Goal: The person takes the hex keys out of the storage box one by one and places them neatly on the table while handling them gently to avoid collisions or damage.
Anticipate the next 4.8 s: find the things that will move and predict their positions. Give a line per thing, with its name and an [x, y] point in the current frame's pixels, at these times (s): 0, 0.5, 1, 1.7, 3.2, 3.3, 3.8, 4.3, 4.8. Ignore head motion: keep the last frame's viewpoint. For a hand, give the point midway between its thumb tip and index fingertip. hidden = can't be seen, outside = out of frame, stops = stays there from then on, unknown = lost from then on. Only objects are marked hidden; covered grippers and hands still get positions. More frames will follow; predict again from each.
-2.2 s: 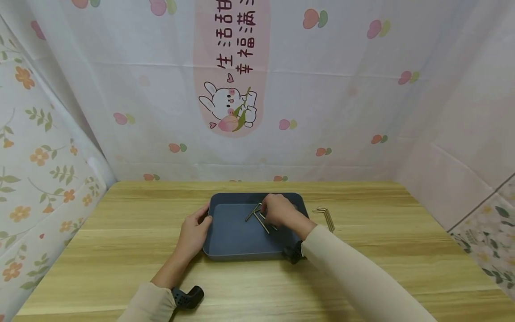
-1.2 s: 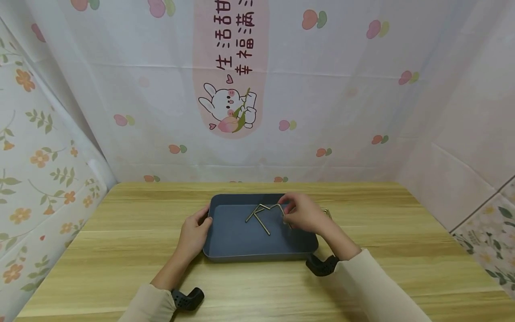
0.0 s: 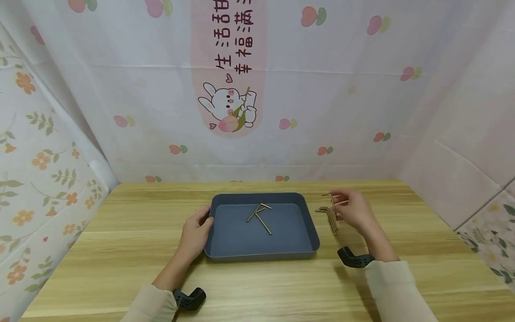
brass L-shaped hex key: [332, 201] [334, 211] [334, 213] [333, 214] hidden hidden hidden [331, 213] [331, 213]
right hand: [333, 200] [337, 207] [337, 211] [336, 211] [294, 197] [292, 198] [273, 198] [266, 213] [261, 218]

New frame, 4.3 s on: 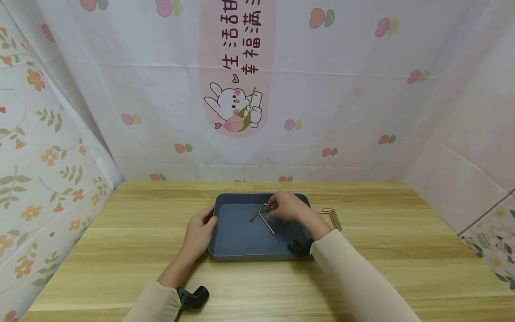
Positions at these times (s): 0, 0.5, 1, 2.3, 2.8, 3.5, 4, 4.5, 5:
brass L-shaped hex key: [265, 221] [265, 220] [265, 219] [287, 200] [313, 201] [342, 202] [342, 210] [338, 214] [338, 214]
right hand: [269, 214] [264, 219] [264, 217] [288, 201] [313, 198] [342, 201] [345, 207] [343, 212] [342, 211]

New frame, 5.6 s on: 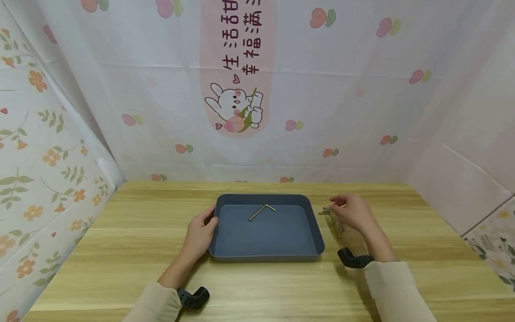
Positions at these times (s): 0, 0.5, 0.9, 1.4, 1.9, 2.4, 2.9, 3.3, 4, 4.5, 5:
brass L-shaped hex key: [262, 209] [262, 209] [262, 209] [261, 209] [256, 212] [259, 219] [250, 216] [250, 216] [253, 206] [272, 200] [302, 195]
right hand: [333, 205] [299, 202] [283, 205] [273, 211] [259, 211] [258, 214] [254, 218] [254, 218] [261, 212] [278, 206] [305, 200]

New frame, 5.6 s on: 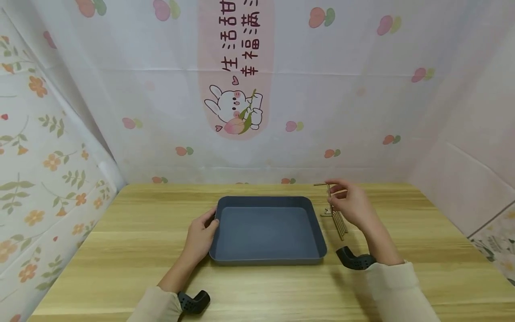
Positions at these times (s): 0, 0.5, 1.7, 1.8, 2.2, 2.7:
brass L-shaped hex key: [329, 191] [343, 196] [342, 213] stops
right hand: [329, 190] [344, 195] [346, 211] stops

